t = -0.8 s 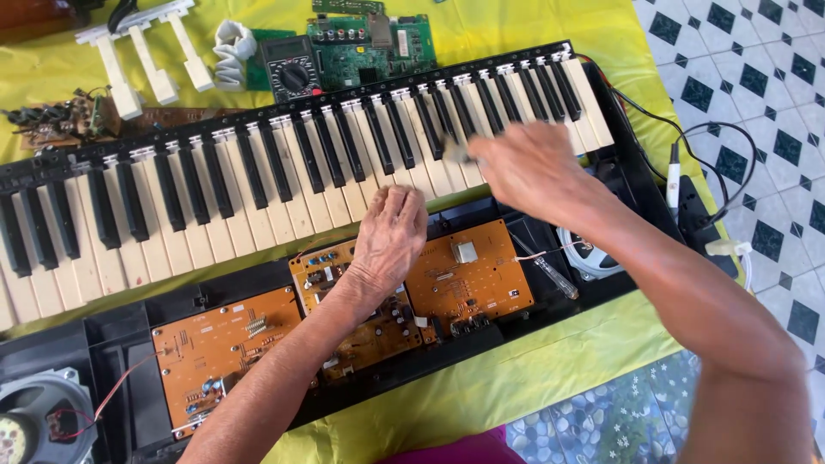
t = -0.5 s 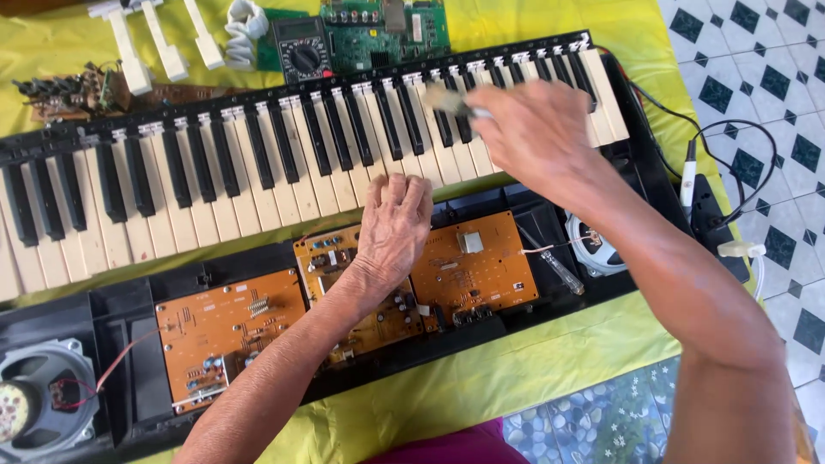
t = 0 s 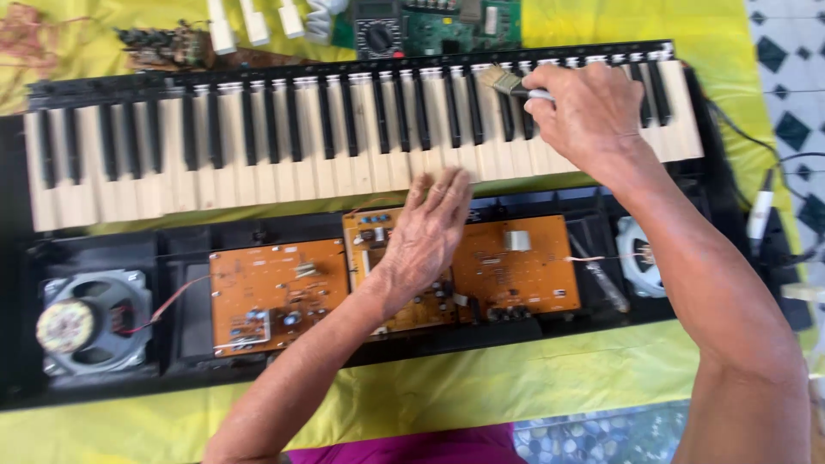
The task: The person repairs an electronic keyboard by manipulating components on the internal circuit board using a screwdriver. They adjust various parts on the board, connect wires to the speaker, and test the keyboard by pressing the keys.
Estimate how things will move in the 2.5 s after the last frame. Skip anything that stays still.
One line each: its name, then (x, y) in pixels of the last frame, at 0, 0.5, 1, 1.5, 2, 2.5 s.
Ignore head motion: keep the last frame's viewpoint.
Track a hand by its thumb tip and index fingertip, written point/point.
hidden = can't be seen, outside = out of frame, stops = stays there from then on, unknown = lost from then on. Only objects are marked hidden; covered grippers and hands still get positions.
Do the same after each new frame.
small paintbrush: (523, 88) (517, 104) (496, 108) (483, 131) (482, 177) (431, 124)
left hand: (449, 222)/(470, 183) (445, 228)/(470, 189) (458, 228)/(469, 196) (453, 237)/(465, 211) (464, 239)/(464, 236) (368, 194)/(354, 170)
right hand: (531, 101)/(531, 80) (527, 118)/(530, 100) (515, 111)/(509, 101) (509, 140)/(493, 122) (511, 180)/(497, 173) (456, 132)/(447, 128)

